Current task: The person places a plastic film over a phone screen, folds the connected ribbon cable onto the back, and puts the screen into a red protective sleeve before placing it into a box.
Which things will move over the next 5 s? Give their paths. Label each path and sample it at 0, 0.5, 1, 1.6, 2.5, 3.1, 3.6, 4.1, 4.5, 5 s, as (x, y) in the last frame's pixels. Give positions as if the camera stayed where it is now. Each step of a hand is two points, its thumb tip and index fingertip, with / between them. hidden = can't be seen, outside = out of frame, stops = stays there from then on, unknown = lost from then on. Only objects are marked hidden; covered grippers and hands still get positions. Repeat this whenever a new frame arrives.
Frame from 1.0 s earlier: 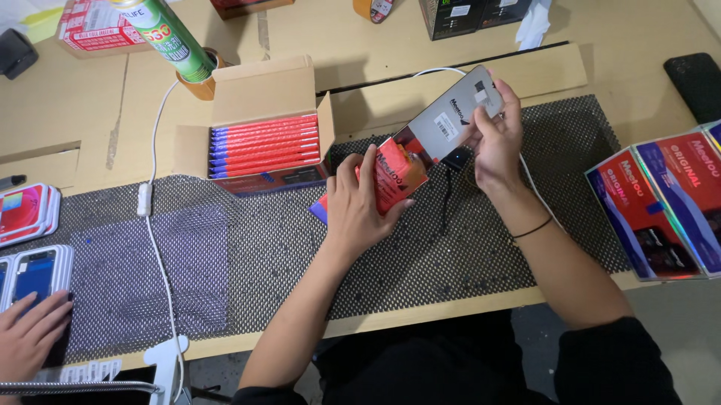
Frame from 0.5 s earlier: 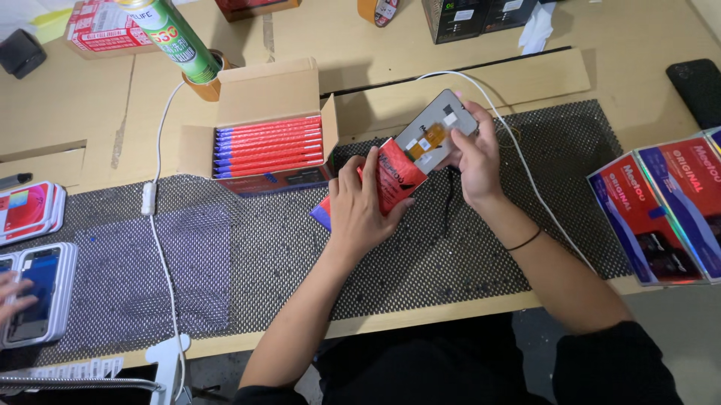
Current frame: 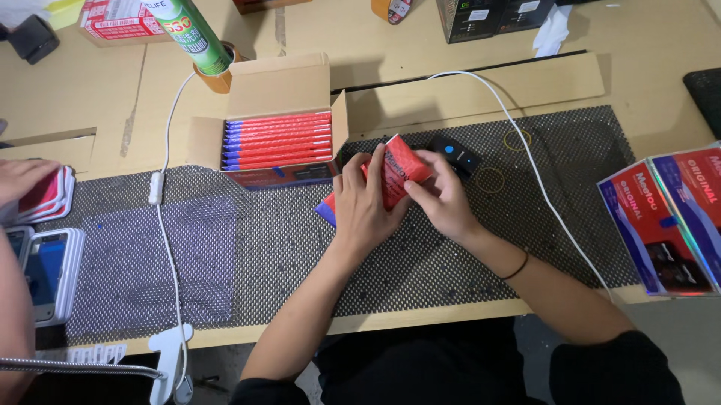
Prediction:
red Meetoo protective sleeve: (381, 180) (391, 179) (276, 124) (272, 130) hidden hidden hidden hidden hidden hidden
red and blue cardboard box with lid: (278, 147) (278, 147) (278, 147) (278, 147) (278, 147) (278, 147) (304, 166) (340, 163) stops
left hand: (412, 200)/(380, 145) (371, 178)/(374, 160) (237, 148)/(242, 135) (263, 125)/(270, 125) (262, 196)/(256, 180) (253, 253)/(233, 237) (321, 194)/(316, 191) (193, 175)/(193, 156) (279, 154)/(277, 129) (266, 165)/(282, 160)
right hand: (406, 186)/(414, 153) (427, 181)/(436, 156) (405, 173)/(400, 158) (320, 146)/(314, 141) (442, 122)/(452, 116) (425, 97)/(431, 100) (372, 133)/(361, 124) (393, 124)/(380, 107) (381, 140)/(380, 114) (395, 143)/(382, 143)

